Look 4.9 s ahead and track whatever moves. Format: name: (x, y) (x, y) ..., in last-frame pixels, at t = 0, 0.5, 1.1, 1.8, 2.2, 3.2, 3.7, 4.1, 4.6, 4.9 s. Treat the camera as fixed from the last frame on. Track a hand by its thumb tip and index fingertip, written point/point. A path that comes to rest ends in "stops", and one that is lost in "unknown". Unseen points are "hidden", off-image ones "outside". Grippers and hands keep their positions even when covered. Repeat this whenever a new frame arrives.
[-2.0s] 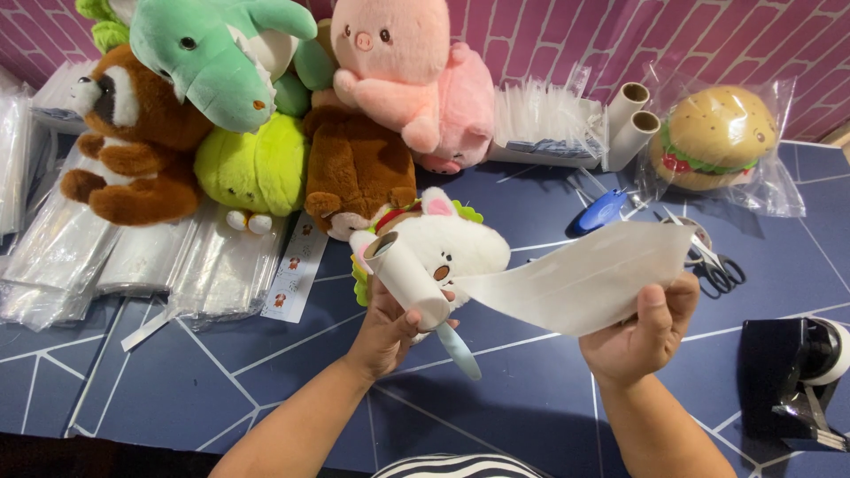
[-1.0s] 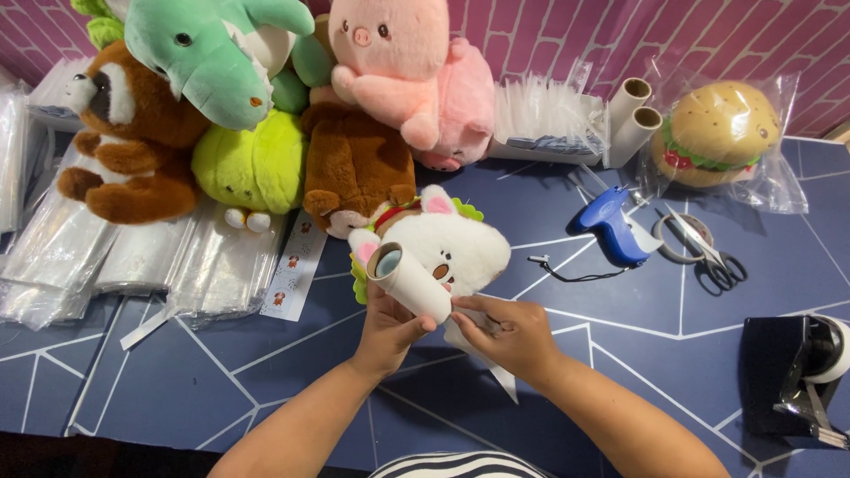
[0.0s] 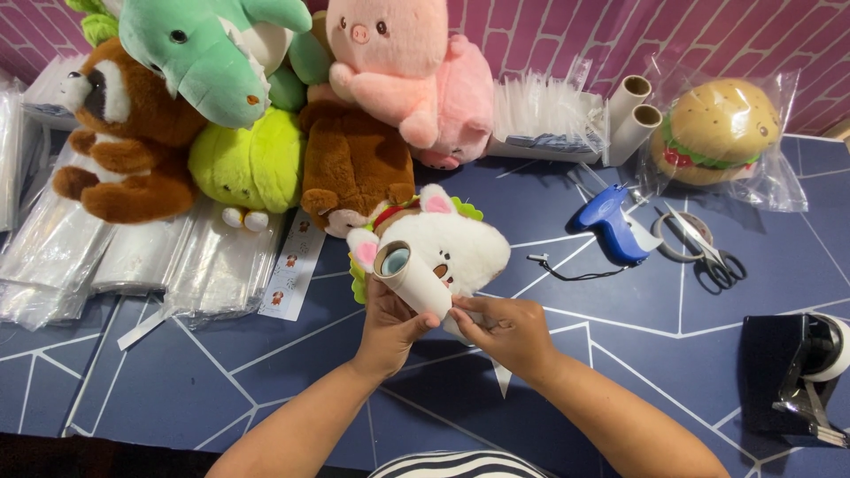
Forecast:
lint roller with light blue handle: (414, 281) (414, 280) (420, 278) (418, 279) (419, 289) (452, 292) (453, 295) (453, 295) (446, 292) (443, 292)
white sticky lint sheet: (485, 345) (482, 353) (484, 371) (465, 366) (466, 341) (478, 373) (478, 373) (477, 374) (467, 351) (473, 354)
left hand: (447, 317)/(408, 257) (444, 317)/(410, 261) (414, 297)/(428, 266) (402, 294)/(423, 260) (398, 283)/(448, 281) (447, 327)/(434, 291) (447, 330)/(433, 296) (448, 331)/(432, 297) (443, 325)/(429, 292) (434, 317)/(432, 282)
right hand: (452, 310)/(457, 300) (456, 307)/(457, 300) (452, 318)/(455, 297) (445, 330)/(452, 305) (471, 299)/(464, 289) (466, 312)/(474, 316) (468, 313)/(476, 318) (471, 311)/(476, 318) (465, 305)/(473, 296) (473, 300)/(477, 300)

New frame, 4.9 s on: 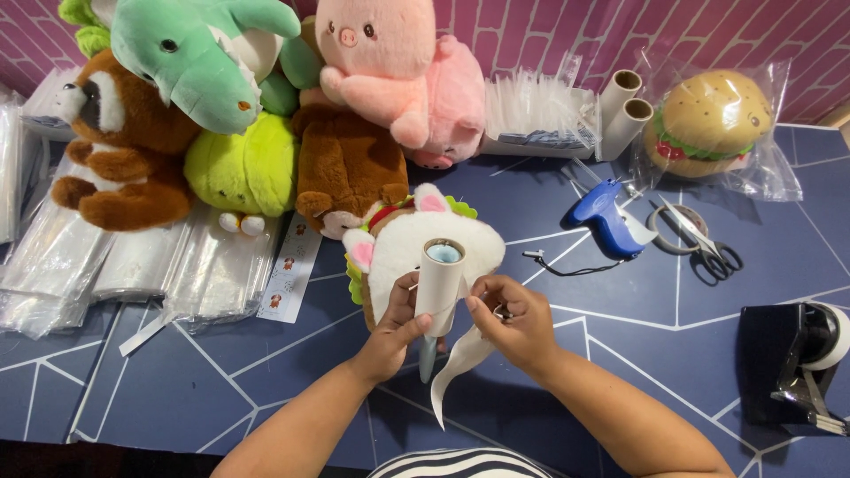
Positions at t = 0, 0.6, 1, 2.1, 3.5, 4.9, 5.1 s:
lint roller with light blue handle: (438, 289) (414, 297) (403, 295) (409, 311) (439, 345) (432, 334) (435, 332)
white sticky lint sheet: (469, 351) (472, 353) (475, 350) (473, 335) (474, 363) (486, 346) (494, 346)
left hand: (430, 315)/(427, 281) (391, 299)/(430, 289) (379, 289)/(431, 292) (386, 291)/(434, 314) (411, 338)/(462, 316) (414, 304)/(460, 343) (422, 303)/(459, 350)
right hand: (468, 297)/(471, 297) (471, 298)/(475, 299) (475, 294)/(478, 294) (502, 291)/(478, 289) (473, 342)/(478, 334) (485, 309)/(478, 301) (488, 305)/(479, 298)

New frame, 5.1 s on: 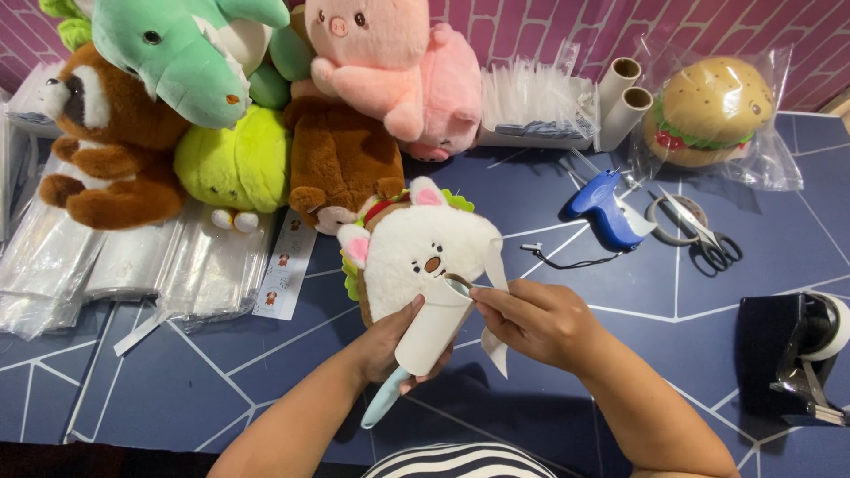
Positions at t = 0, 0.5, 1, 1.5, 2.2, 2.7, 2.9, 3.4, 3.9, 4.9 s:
white sticky lint sheet: (493, 340) (524, 351) (533, 358) (538, 356) (532, 358) (537, 356) (535, 357) (535, 356) (532, 357) (518, 359)
left hand: (420, 298)/(458, 344) (426, 295)/(445, 340) (430, 297)/(445, 352) stops
right hand: (486, 299)/(477, 292) (484, 306)/(486, 301) (489, 313)/(492, 310) (487, 314)/(493, 309) (487, 307)/(488, 309) (486, 310)/(490, 310) (486, 311)/(490, 311) (486, 311)/(492, 312) (490, 307)/(487, 306) (482, 303)/(474, 304)

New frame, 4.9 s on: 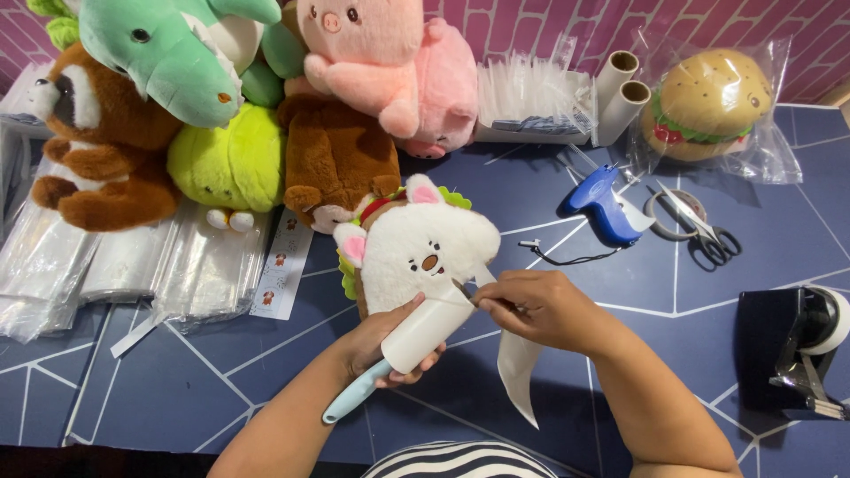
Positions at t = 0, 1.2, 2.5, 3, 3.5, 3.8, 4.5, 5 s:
lint roller with light blue handle: (428, 327) (393, 296) stops
white sticky lint sheet: (517, 356) (562, 236) (571, 230) (579, 226) (568, 239) (568, 239) (581, 219) (592, 225)
black cord strap with metal clip: (563, 262) (563, 262) (563, 262) (563, 262) (564, 270) (564, 267) (560, 249) (563, 244)
left hand: (418, 295)/(443, 351) (374, 269)/(420, 309) stops
right hand: (480, 301)/(472, 301) (625, 196)/(589, 213) (559, 222)/(560, 218) (610, 198)/(621, 217) (536, 253)/(551, 233) (546, 260)/(547, 236) (574, 224)/(564, 204) (596, 227)/(588, 227)

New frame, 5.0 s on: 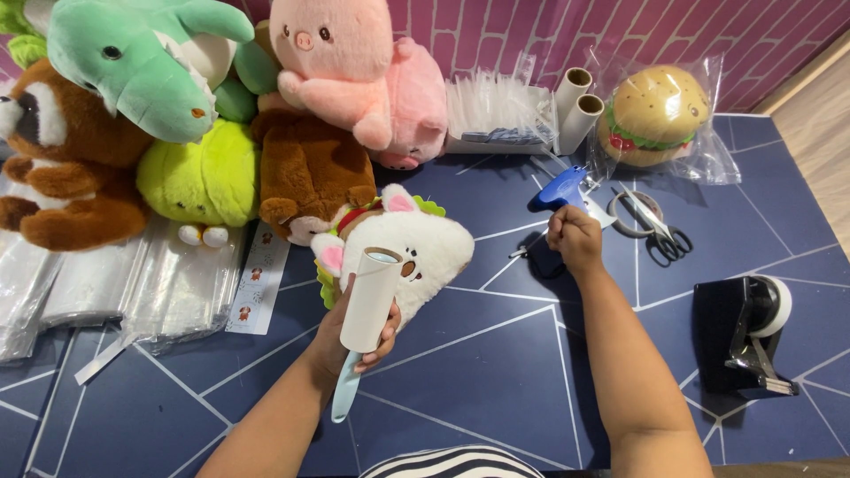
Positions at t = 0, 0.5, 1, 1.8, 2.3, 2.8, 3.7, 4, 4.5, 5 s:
white sticky lint sheet: (560, 230) (536, 232) (543, 232) (538, 237) hidden hidden (584, 209) (587, 210) (595, 201) hidden
black cord strap with metal clip: (534, 247) (529, 252) (534, 240) (541, 267) (537, 267) stops
left hand: (349, 276)/(397, 314) (348, 276)/(397, 312) (346, 276)/(395, 314) (348, 277)/(395, 314) (351, 276)/(403, 311) (358, 277)/(409, 322) stops
right hand: (564, 231)/(556, 232) (540, 233)/(529, 231) (549, 218)/(537, 227) (540, 211)/(526, 208) (506, 225)/(527, 229) (539, 203)/(545, 233) (584, 195)/(605, 195) (613, 179)/(588, 197) (613, 185)/(612, 172) (673, 189)/(626, 217)

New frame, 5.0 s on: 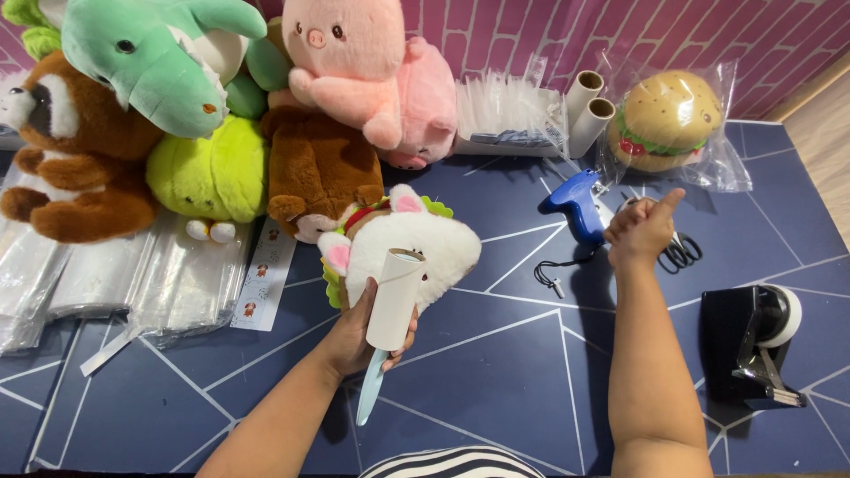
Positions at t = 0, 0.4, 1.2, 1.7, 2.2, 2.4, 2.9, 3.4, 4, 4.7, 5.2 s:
lint roller with light blue handle: (394, 300) (394, 300) (392, 303) (394, 303) (374, 287) (358, 284) (406, 261) (456, 197) (405, 296) (497, 196) (412, 302)
white sticky lint sheet: hidden hidden (707, 224) (692, 207) stops
white sandwich plush with pink ears: (408, 252) (408, 252) (408, 252) (408, 252) (408, 252) (408, 252) (408, 252) (405, 259) (417, 254) (426, 249) (424, 245)
left hand: (368, 266)/(423, 325) (370, 277)/(423, 308) (367, 280)/(423, 299) (369, 280)/(425, 298) (335, 277)/(408, 303) (321, 284)/(396, 288) (369, 307)/(388, 256) (392, 258)/(325, 228) (350, 236)/(375, 249) (351, 238)/(359, 231) (345, 231)/(357, 226)
right hand: (687, 194)/(637, 221) (724, 201)/(691, 215) (736, 208)/(741, 212) (714, 230)/(768, 186) (450, 326)/(454, 317) (387, 372)/(393, 332) (423, 327)/(421, 331) (487, 249)/(476, 251) (458, 317)/(460, 299) (521, 249)/(513, 253) (467, 319)/(469, 300)

